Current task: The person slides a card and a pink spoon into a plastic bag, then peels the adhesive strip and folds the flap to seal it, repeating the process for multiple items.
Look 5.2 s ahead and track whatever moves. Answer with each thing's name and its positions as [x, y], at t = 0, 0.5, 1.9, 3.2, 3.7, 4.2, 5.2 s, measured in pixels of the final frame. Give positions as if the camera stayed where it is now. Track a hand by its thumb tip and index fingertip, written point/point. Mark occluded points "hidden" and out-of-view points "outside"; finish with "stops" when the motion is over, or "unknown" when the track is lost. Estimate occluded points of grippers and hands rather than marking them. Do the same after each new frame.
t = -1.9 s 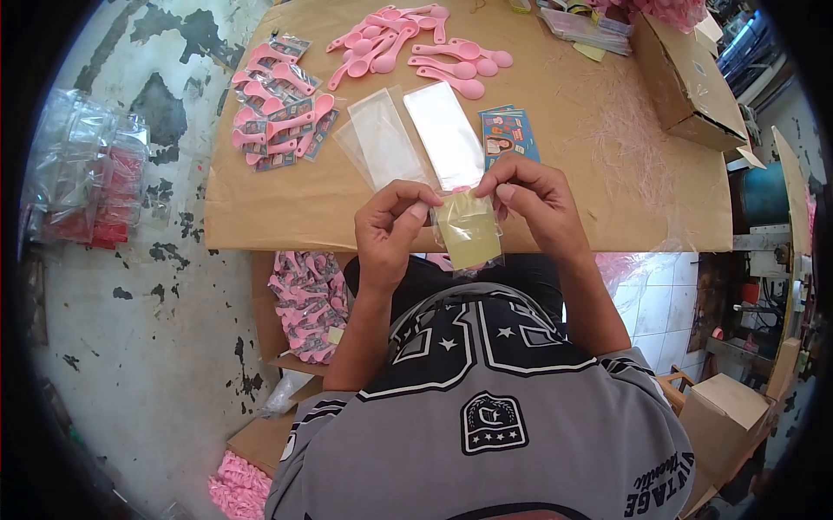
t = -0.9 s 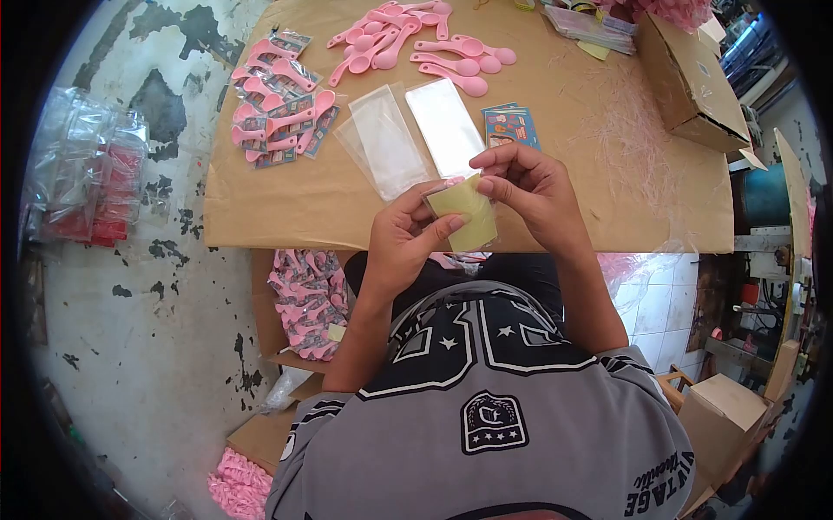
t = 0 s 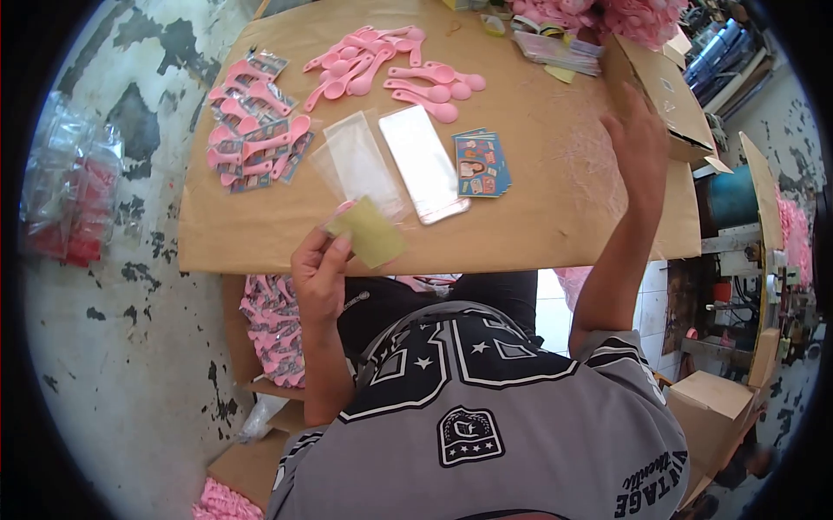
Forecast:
clear packet with card and pink spoon: [368, 233] [252, 179] [258, 193] stops
clear plastic bag: [361, 159] [361, 159] [364, 168] [283, 197] [363, 186] [381, 189] [406, 184]
blue picture card with yellow back: [476, 165] [476, 165] [476, 165] [522, 144] [475, 183] [443, 190] [406, 182]
left hand: [341, 238]/[347, 206] [247, 211]/[239, 174] [373, 204]/[354, 190] [299, 198]/[269, 183] [373, 186]/[329, 161] [389, 181]/[349, 158] [421, 189]/[377, 157]
right hand: [615, 104]/[621, 94] [615, 147]/[607, 160] [603, 156]/[601, 150] [527, 150]/[520, 158] [489, 190]/[483, 194] [457, 206]/[450, 199] [446, 198]/[449, 190]

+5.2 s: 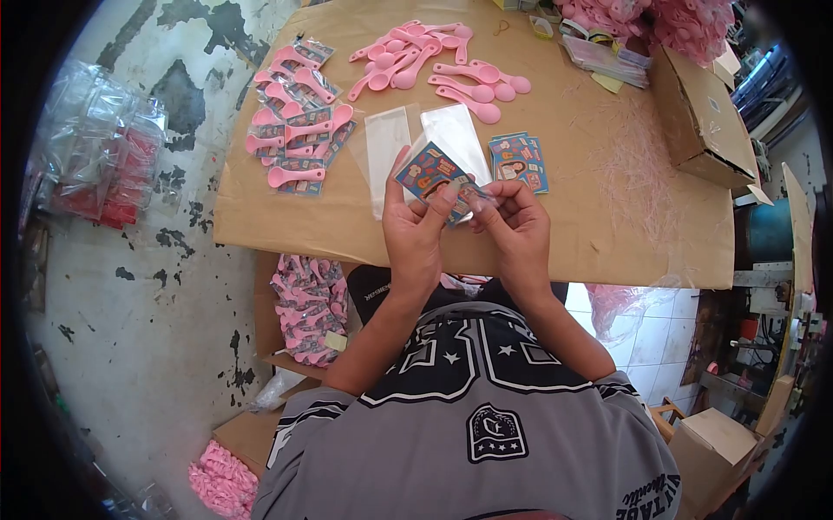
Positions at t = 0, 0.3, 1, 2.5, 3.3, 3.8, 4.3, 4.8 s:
clear plastic bag: [440, 182] [444, 191] [450, 209] [346, 203] stops
blue picture card with yellow back: [437, 181] [440, 190] [437, 201] [338, 202] stops
pink plastic spoon: hidden hidden hidden hidden [398, 23] [400, 25] [416, 33] [476, 5]
bunch of pink plastic spoons: [405, 53] [405, 53] [405, 53] [394, 61] [458, 67] [476, 74] stops
left hand: [453, 189]/[414, 153] [449, 191]/[414, 152] [421, 171]/[416, 121] [309, 174]/[329, 160] [318, 171]/[336, 158] [317, 168]/[335, 156] [320, 169]/[338, 155] [314, 175]/[331, 160]
right hand: [477, 200]/[482, 192] [467, 204]/[463, 195] [463, 212]/[468, 215] [357, 83]/[358, 48] [457, 64]/[455, 48] [425, 28]/[402, 10] [440, 39]/[432, 32] [489, 15]/[489, 12]

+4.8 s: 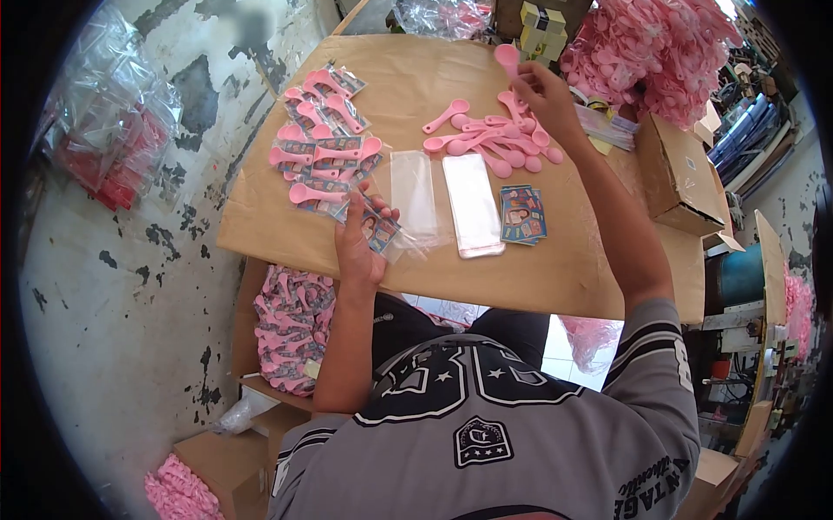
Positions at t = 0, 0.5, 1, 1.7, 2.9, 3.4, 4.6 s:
clear plastic bag: [380, 229] [369, 209] [439, 226] [456, 239] [491, 248] [478, 258] [473, 263]
blue picture card with yellow back: [374, 226] [364, 207] [430, 221] [450, 234] [492, 248] [478, 265] [473, 263]
pink plastic spoon: [513, 71] [486, 216] [451, 225] [448, 219] [504, 219] hidden [478, 234]
left hand: [352, 195]/[365, 185] [331, 184]/[350, 169] [404, 184]/[426, 170] [443, 197]/[463, 190] [487, 225]/[492, 201] [492, 244]/[477, 198] [473, 240]/[477, 225]
right hand: [518, 80]/[516, 77] [506, 240]/[497, 225] [486, 251]/[480, 235] [468, 259]/[498, 217] [508, 241]/[518, 197] [507, 216]/[510, 196] [500, 240]/[494, 232]

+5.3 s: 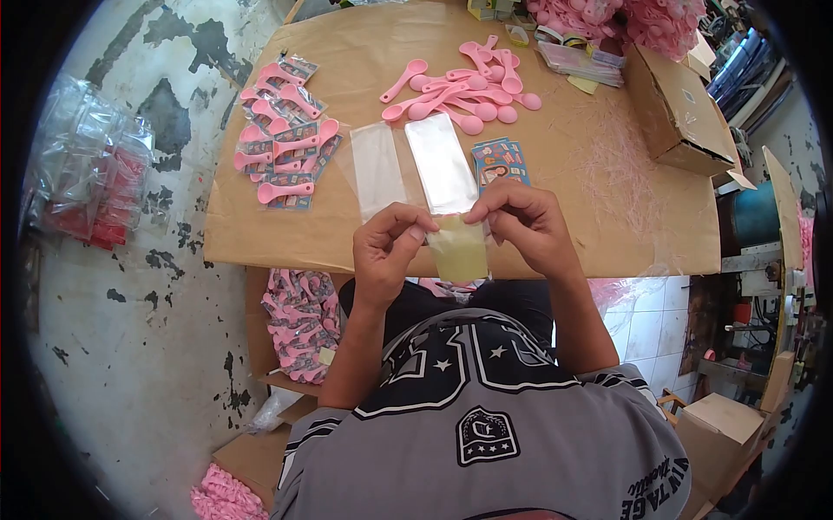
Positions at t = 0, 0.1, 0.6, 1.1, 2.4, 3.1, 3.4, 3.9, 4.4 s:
clear plastic bag: [458, 248] [455, 250] [443, 215] [276, 148] stops
blue picture card with yellow back: [458, 248] [455, 250] [443, 215] [281, 149] stops
pink plastic spoon: [439, 208] [439, 208] [435, 210] [275, 149] stops
clear plastic bag: [377, 169] [377, 169] [377, 169] [380, 172] [394, 187] [419, 197] [430, 188] [450, 204] [440, 213]
blue picture card with yellow back: [498, 164] [498, 164] [498, 164] [498, 164] [492, 198] [450, 211] [429, 187] [443, 202] [432, 211]
left hand: [422, 227]/[425, 221] [418, 231]/[418, 220] [406, 232]/[411, 203] [362, 194]/[340, 191] [381, 189]/[386, 174] [425, 191]/[429, 168] [433, 195]/[437, 174] [428, 186]/[415, 143] [426, 187]/[407, 139]
right hand: [488, 215]/[476, 220] [483, 218]/[475, 221] [478, 200]/[478, 172] [517, 176]/[541, 164] [515, 201]/[511, 193] [471, 216]/[468, 204] [465, 204]/[465, 197] [466, 207]/[464, 206] [456, 219]/[472, 225]

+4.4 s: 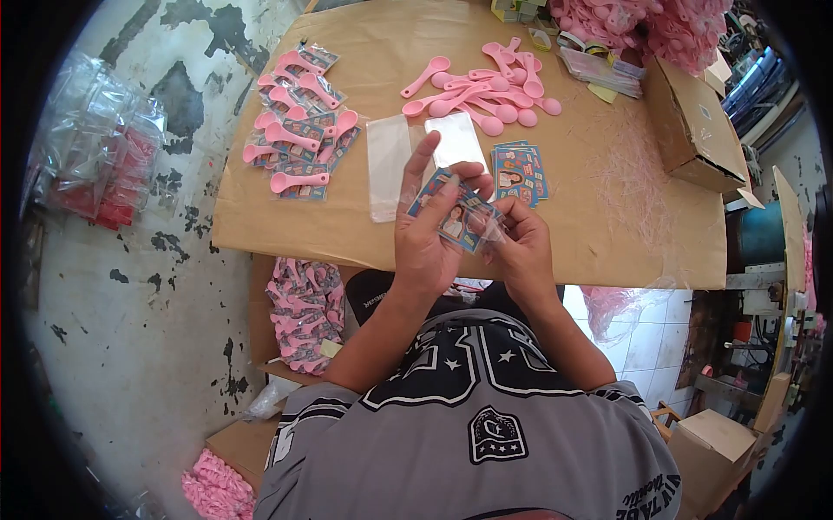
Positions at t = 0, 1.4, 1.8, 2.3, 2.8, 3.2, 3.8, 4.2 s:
clear plastic bag: [461, 212] [319, 203] [380, 188] [417, 202] [427, 208] [519, 213] [456, 232] [475, 240]
blue picture card with yellow back: [453, 209] [319, 200] [373, 185] [411, 197] [417, 200] [432, 217] [456, 242] [474, 248]
pink plastic spoon: hidden [453, 142] [413, 202] [405, 190] [410, 191] [496, 197] [466, 204] hidden
left hand: [449, 185]/[431, 136] [277, 195]/[299, 169] [339, 168]/[369, 143] [378, 175]/[418, 158] [398, 167]/[438, 154] [411, 174]/[445, 157] [462, 214]/[454, 171] [486, 232]/[477, 171]
right hand: [475, 220]/[490, 226] [472, 160]/[467, 150] [459, 224]/[450, 208] [445, 223]/[459, 202] [484, 209]/[462, 185] [483, 222]/[481, 183] [493, 192]/[497, 169] [495, 182]/[496, 169]

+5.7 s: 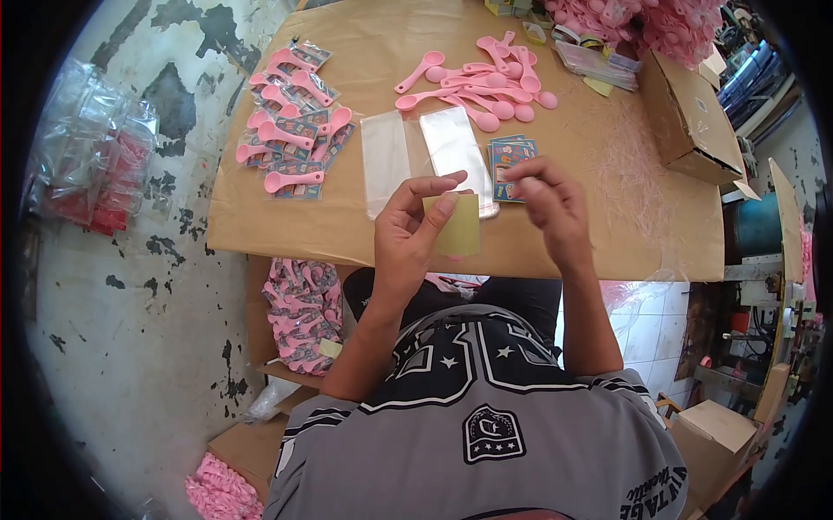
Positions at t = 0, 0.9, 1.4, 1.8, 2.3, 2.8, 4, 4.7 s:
clear plastic bag: [452, 225] [463, 238] [463, 226] [274, 174] stops
blue picture card with yellow back: [452, 225] [466, 237] [463, 226] [380, 201] [279, 173] stops
pink plastic spoon: [465, 191] [458, 200] [454, 206] [372, 189] [272, 173] stops
clear plastic bag: [385, 156] [385, 156] [385, 156] [385, 156] [385, 156] [383, 160] [389, 162] [424, 172]
blue picture card with yellow back: [510, 165] [510, 165] [510, 165] [510, 165] [510, 165] [536, 162] [458, 193] [502, 171]
left hand: [449, 198]/[454, 185] [426, 218]/[431, 209] [456, 234]/[455, 201] [283, 177]/[280, 154] [374, 179]/[354, 183] [374, 174]/[359, 172] [410, 183]/[386, 160] [399, 178]/[417, 162]
right hand: [528, 187]/[516, 181] [496, 211]/[489, 214] [502, 198]/[507, 176] [632, 158]/[634, 136] [553, 153]/[570, 153] [530, 172]/[543, 179] [461, 204]/[455, 201] [499, 184]/[487, 179]

